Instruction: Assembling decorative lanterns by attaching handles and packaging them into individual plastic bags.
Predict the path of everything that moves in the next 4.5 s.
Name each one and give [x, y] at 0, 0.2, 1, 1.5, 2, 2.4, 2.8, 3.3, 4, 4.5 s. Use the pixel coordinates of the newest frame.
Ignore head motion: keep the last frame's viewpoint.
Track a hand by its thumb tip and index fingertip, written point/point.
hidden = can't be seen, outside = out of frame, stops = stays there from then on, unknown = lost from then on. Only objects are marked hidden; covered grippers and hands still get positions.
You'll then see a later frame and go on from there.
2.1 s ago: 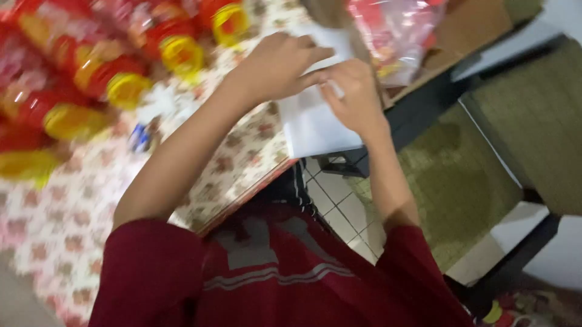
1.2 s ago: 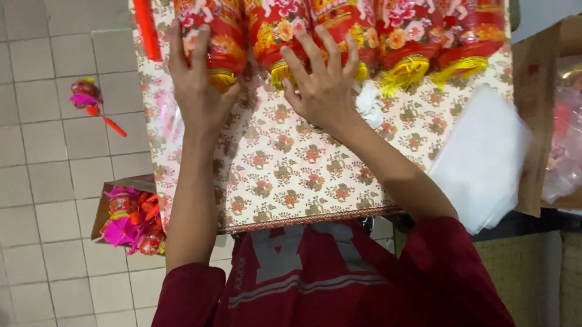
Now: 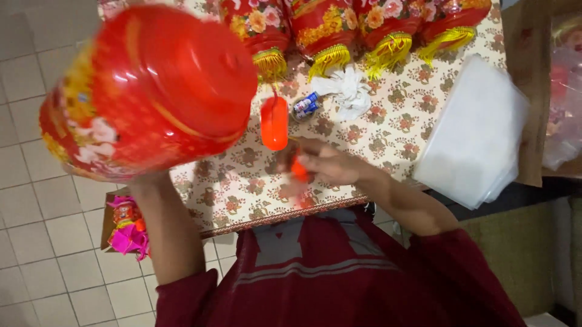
red lantern with yellow fringe: [145, 91] [163, 110] [190, 114] [202, 126] stops
orange plastic lantern handle: [298, 169] [343, 134] [328, 123] [325, 136] [325, 131] [329, 130] [331, 132] [329, 135] [329, 134] [323, 134]
left hand: [103, 119]/[89, 83] [109, 119]/[115, 91] [192, 113]/[186, 98] [322, 138]/[321, 126] [318, 137]/[314, 121] [319, 138]/[315, 123] [320, 140]/[313, 124] [316, 144]/[313, 129] [313, 142]/[311, 128] [310, 138]/[305, 127]
right hand: [303, 159]/[278, 167] [340, 143]/[331, 127] [331, 127]/[324, 117] [328, 144]/[327, 129] [336, 132]/[338, 127] [351, 128]/[340, 114] [345, 135]/[343, 123] [345, 138]/[342, 125] [345, 138]/[345, 124] [333, 137]/[334, 130]

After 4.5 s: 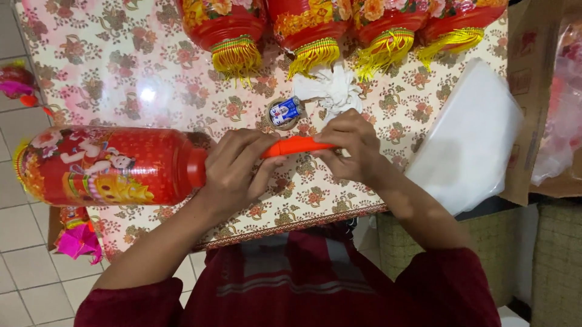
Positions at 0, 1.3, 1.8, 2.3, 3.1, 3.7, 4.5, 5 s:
orange plastic lantern handle: [300, 145] [276, 169] [274, 170] [283, 163] [279, 165] [269, 164] [290, 165] [285, 152]
blue and white AA battery: [286, 115] [286, 115] [286, 118] [314, 162] hidden hidden hidden hidden
blue and white AA battery: [283, 108] [283, 108] [283, 108] [283, 108] [283, 108] [292, 112] [307, 169] [282, 158]
left hand: [283, 154]/[277, 139] [288, 175]/[291, 156] [292, 177]/[282, 154] [295, 164]/[288, 148] [293, 163]/[291, 148] [286, 161]/[284, 147] [297, 165]/[301, 148] [287, 161]/[287, 137]
right hand: [311, 150]/[313, 141] [301, 133]/[295, 115] [290, 110]/[291, 101] [324, 168]/[334, 171] [315, 162]/[309, 166] [294, 117]/[293, 106] [313, 182]/[319, 179] [282, 155]/[290, 131]

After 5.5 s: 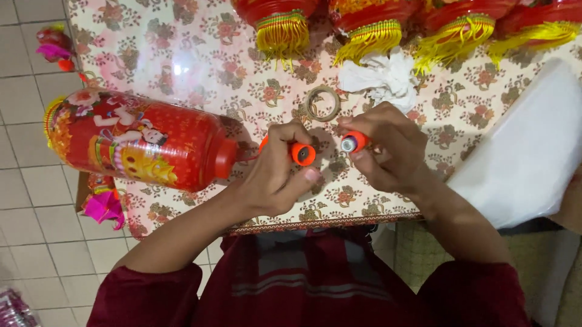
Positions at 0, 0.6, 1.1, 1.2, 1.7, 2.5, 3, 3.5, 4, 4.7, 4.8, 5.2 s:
orange plastic lantern handle: [356, 141] [328, 136] [327, 145] [329, 146] [332, 136] [356, 140] [358, 129] [356, 123] [351, 123] [345, 133] [342, 133] [332, 135]
left hand: [315, 167]/[304, 144] [324, 152]/[319, 128] [321, 147]/[326, 136] [323, 147]/[332, 140] [318, 139]/[324, 126] [322, 148]/[324, 131] [320, 149]/[317, 125] [318, 144]/[310, 118] [314, 141]/[307, 115] [318, 144]/[315, 122] stops
right hand: [353, 150]/[345, 125] [333, 142]/[323, 123] [333, 147]/[331, 134] [336, 146]/[332, 133] [328, 152]/[331, 126] [370, 126]/[369, 124] [402, 118]/[390, 109] [404, 119]/[388, 102] [388, 117]/[380, 104] [370, 115]/[365, 137] [364, 112]/[366, 139] [348, 144]/[342, 126]

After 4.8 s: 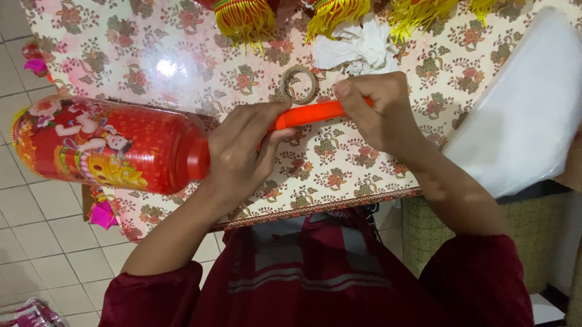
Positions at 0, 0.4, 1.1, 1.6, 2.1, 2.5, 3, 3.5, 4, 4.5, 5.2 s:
orange plastic lantern handle: [318, 113] [308, 116] [314, 134] [322, 132] [314, 132] [323, 135] [305, 129] [314, 120] [314, 119] [306, 121] [300, 129]
left hand: [292, 125]/[286, 102] [292, 128]/[284, 104] [309, 145]/[311, 121] [302, 143]/[304, 122] [297, 133]/[299, 119] [303, 141]/[306, 127] [308, 142]/[295, 117] [297, 128]/[291, 111] [296, 125]/[296, 106] [302, 128]/[300, 109] [305, 133]/[296, 115]
right hand: [339, 88]/[348, 117] [324, 124]/[321, 105] [329, 122]/[323, 143] [319, 136]/[307, 133] [320, 136]/[309, 141] [314, 147]/[310, 144] [319, 122]/[306, 130] [322, 130]/[305, 84] [310, 131]/[304, 85] [309, 129]/[298, 103] [309, 138]/[296, 112]

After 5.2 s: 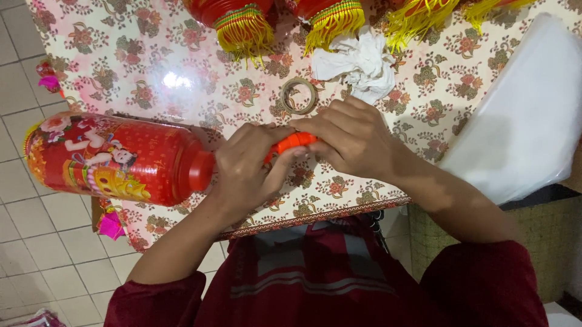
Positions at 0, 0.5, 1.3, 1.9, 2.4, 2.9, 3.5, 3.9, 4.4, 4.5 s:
orange plastic lantern handle: [298, 141] [307, 143] [315, 135] [304, 148] [285, 141] [301, 151] [290, 126] [264, 100] [218, 104] [224, 106]
blue and white AA battery: hidden hidden hidden hidden hidden hidden [337, 95] [363, 66] [300, 100] [300, 100]
blue and white AA battery: hidden hidden [309, 132] [324, 161] [297, 99] [290, 105] stops
left hand: [303, 145]/[294, 128] [308, 151]/[296, 135] [288, 141]/[290, 126] [298, 150]/[297, 134] [292, 150]/[283, 131] [316, 170]/[291, 150] [286, 145]/[273, 118] [242, 127]/[259, 119] [211, 145]/[252, 123] [216, 145]/[258, 123]
right hand: [307, 149]/[294, 124] [307, 154]/[299, 131] [312, 141]/[303, 121] [334, 160]/[335, 173] [306, 120]/[303, 113] [322, 130]/[307, 126] [355, 81]/[327, 87] [384, 62]/[374, 55] [304, 123]/[307, 112] [304, 125]/[309, 112]

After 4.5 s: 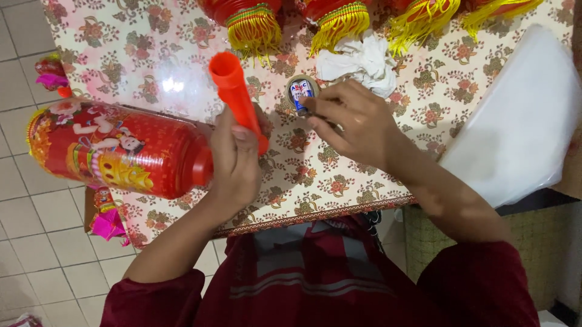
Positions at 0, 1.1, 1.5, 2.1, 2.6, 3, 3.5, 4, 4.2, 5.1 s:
orange plastic lantern handle: [236, 95] [314, 113] [314, 116] [320, 129] [329, 122] [318, 105] [327, 116] [322, 111] stops
left hand: [228, 131]/[267, 115] [296, 133]/[278, 112] [298, 131]/[290, 110] [298, 136]/[297, 118] [293, 133]/[290, 112] [278, 121]/[268, 103] [292, 128]/[285, 111] [288, 127]/[276, 109] [284, 125]/[276, 108] [286, 123]/[277, 104]
right hand: [309, 121]/[314, 109] [321, 121]/[310, 98] [324, 118]/[310, 105] [331, 130]/[323, 126] [335, 115]/[341, 104] [366, 98]/[365, 83] [385, 76]/[378, 75] [379, 84]/[371, 92] [382, 83]/[366, 96] [349, 105]/[346, 85]

